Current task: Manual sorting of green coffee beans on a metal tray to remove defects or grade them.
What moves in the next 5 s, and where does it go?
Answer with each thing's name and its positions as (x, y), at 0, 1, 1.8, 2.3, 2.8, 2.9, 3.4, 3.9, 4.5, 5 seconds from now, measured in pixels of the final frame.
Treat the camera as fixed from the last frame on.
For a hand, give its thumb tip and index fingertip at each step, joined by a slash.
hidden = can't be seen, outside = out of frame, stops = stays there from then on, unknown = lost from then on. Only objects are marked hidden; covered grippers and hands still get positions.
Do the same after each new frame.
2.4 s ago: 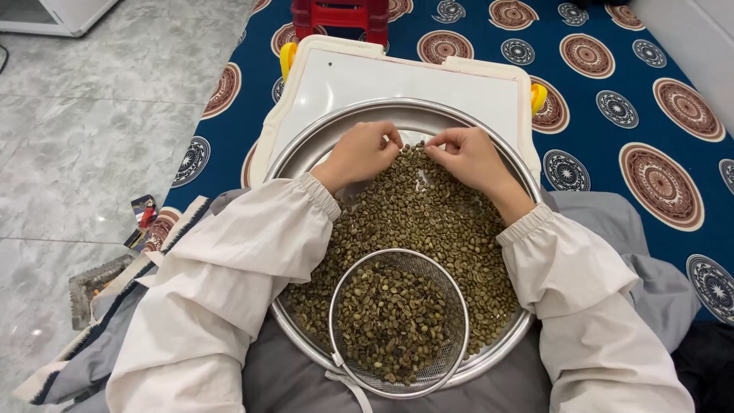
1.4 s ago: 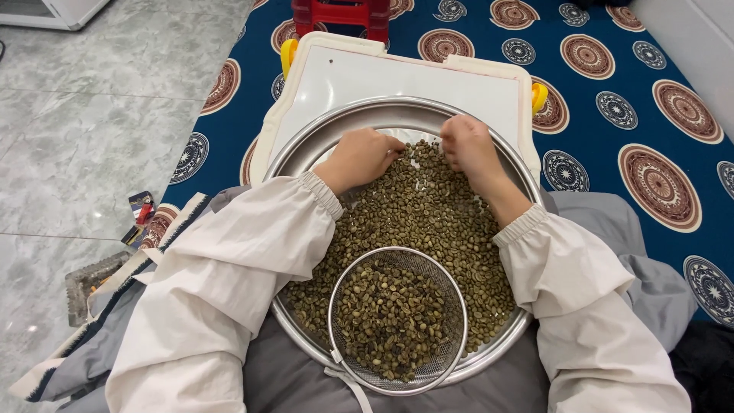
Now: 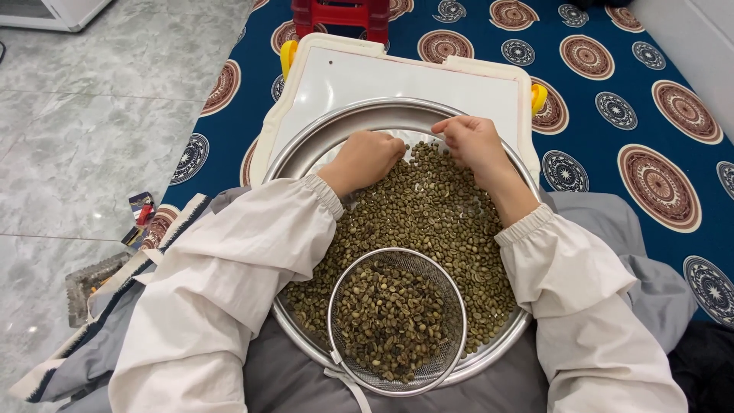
left hand: (395, 151)/(399, 151) (393, 146)/(409, 148) (392, 161)/(393, 159) (377, 185)/(378, 184) (386, 188)/(385, 183) (388, 188)/(385, 182) (363, 154)/(367, 168) (380, 182)/(383, 180) (378, 167)/(380, 164) (392, 287)/(423, 290)
right hand: (448, 130)/(435, 131) (439, 141)/(435, 138) (439, 173)/(428, 171) (437, 168)/(432, 161) (416, 183)/(411, 175) (431, 169)/(424, 161) (429, 168)/(425, 163) (409, 179)/(398, 177) (428, 159)/(424, 154) (392, 366)/(375, 347)

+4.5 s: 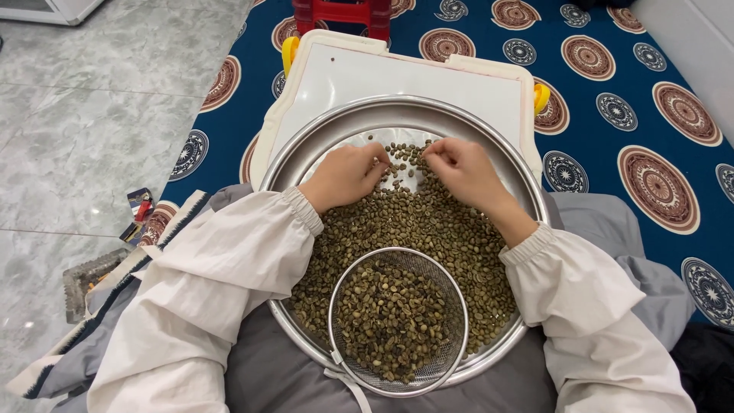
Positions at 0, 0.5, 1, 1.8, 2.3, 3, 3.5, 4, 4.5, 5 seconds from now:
round metal tray: (403, 239) (403, 239) (403, 239) (406, 240) (407, 241) (410, 247) (422, 269) (424, 266) (403, 279) (407, 278)
round mesh strainer with beans: (398, 321) (398, 321) (398, 321) (398, 321) (398, 321) (400, 325) (423, 354) (433, 297) (410, 323) (406, 330)
pile of green coffee beans: (413, 229) (413, 229) (407, 239) (411, 243) (413, 241) (417, 245) (424, 274) (428, 251) (409, 251) (395, 261)
left hand: (379, 167)/(381, 164) (393, 287)/(423, 290) (278, 240)/(289, 220) (263, 215)/(260, 227) (277, 198)/(275, 195) (271, 243)/(279, 252) (259, 289)/(278, 284) (253, 262)/(275, 270) (246, 270)/(264, 272) (252, 271)/(272, 268)
right hand: (429, 159)/(425, 155) (392, 366)/(375, 346) (359, 226)/(344, 193) (416, 177)/(427, 164) (453, 171)/(466, 171) (537, 187)/(534, 190) (548, 208)/(548, 178) (533, 183)/(532, 165) (530, 227)/(535, 205) (300, 281)/(285, 239)

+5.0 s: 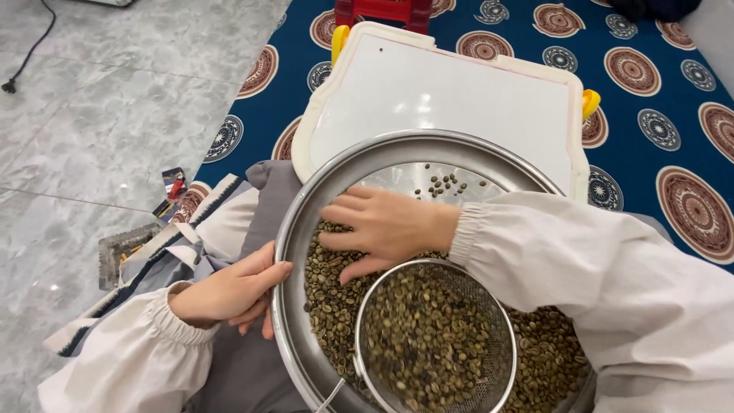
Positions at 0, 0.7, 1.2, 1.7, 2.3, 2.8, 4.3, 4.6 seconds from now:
round mesh strainer with beans: (436, 342) (446, 361) stops
pile of green coffee beans: (434, 270) (442, 260) (471, 260) stops
left hand: (285, 265)/(303, 264) (285, 252)/(304, 245) (329, 170)/(324, 151) (451, 180)/(461, 177) (437, 148)/(438, 151) (446, 148)/(448, 163) (443, 191)/(440, 191) (437, 201)/(439, 197)
right hand: (338, 283)/(324, 237) (357, 202)/(351, 193) (485, 147)/(482, 140) (477, 157)/(474, 153) (474, 178)/(468, 173) (462, 181)/(463, 181) (487, 187)/(471, 182) (463, 207)/(455, 201)

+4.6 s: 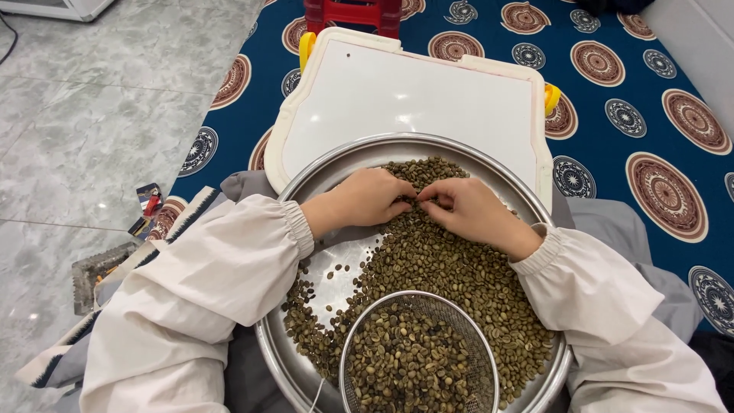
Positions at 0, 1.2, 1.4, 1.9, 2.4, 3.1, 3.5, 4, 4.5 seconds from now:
left hand: (405, 203)/(408, 198) (403, 217)/(404, 211) (403, 207)/(402, 204) (395, 183)/(396, 194) (401, 202)/(403, 203) (405, 181)/(400, 178) (405, 195)/(394, 205) (402, 203)/(401, 201) (400, 201)/(403, 198)
right hand: (430, 208)/(421, 202) (426, 211)/(422, 207) (428, 206)/(421, 205) (424, 213)/(417, 205) (426, 198)/(419, 196) (424, 207)/(414, 203) (420, 210)/(415, 204) (445, 176)/(436, 186) (434, 207)/(421, 199)

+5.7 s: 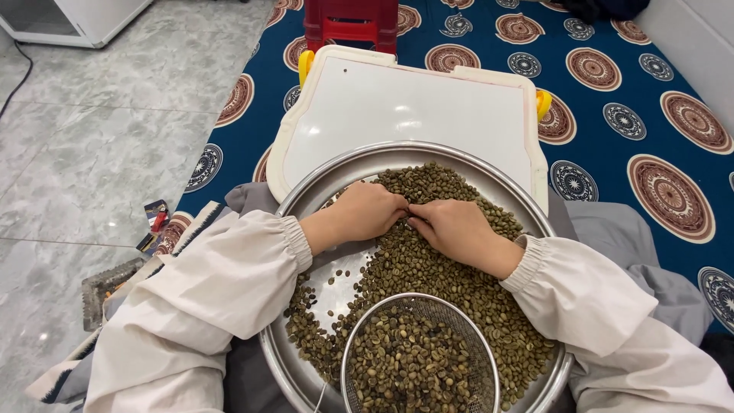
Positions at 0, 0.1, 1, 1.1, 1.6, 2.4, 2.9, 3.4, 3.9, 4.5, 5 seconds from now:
left hand: (398, 211)/(398, 209) (398, 210)/(399, 209) (388, 167)/(385, 176) (384, 173)/(384, 176) (391, 203)/(399, 205) (390, 206)/(390, 205) (396, 203)/(394, 201) (398, 198)/(394, 190) (377, 168)/(382, 169) (394, 192)/(401, 190) (407, 197)/(409, 196)
right hand: (417, 216)/(409, 207) (417, 215)/(411, 211) (445, 178)/(437, 185) (424, 198)/(419, 205) (416, 209)/(417, 203) (419, 202)/(416, 202) (414, 204)/(417, 203) (414, 201)/(423, 197) (436, 183)/(420, 188) (419, 196)/(414, 192) (433, 192)/(420, 192)

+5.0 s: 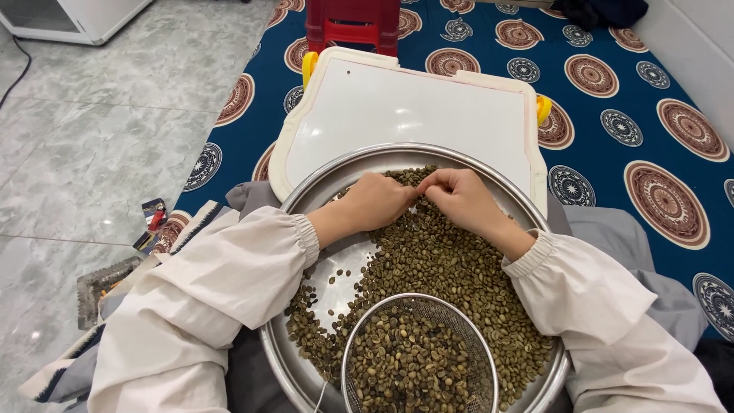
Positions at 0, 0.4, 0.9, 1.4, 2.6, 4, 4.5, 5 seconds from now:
left hand: (406, 198)/(409, 197) (392, 170)/(392, 180) (389, 210)/(396, 211) (399, 194)/(396, 194) (392, 207)/(393, 202) (362, 188)/(367, 205) (369, 209)/(369, 212) (365, 183)/(361, 194)
right hand: (433, 193)/(420, 194) (421, 209)/(412, 204) (433, 184)/(428, 188) (426, 218)/(417, 215) (426, 193)/(416, 195) (397, 202)/(392, 202) (400, 174)/(412, 196) (405, 205)/(402, 203)

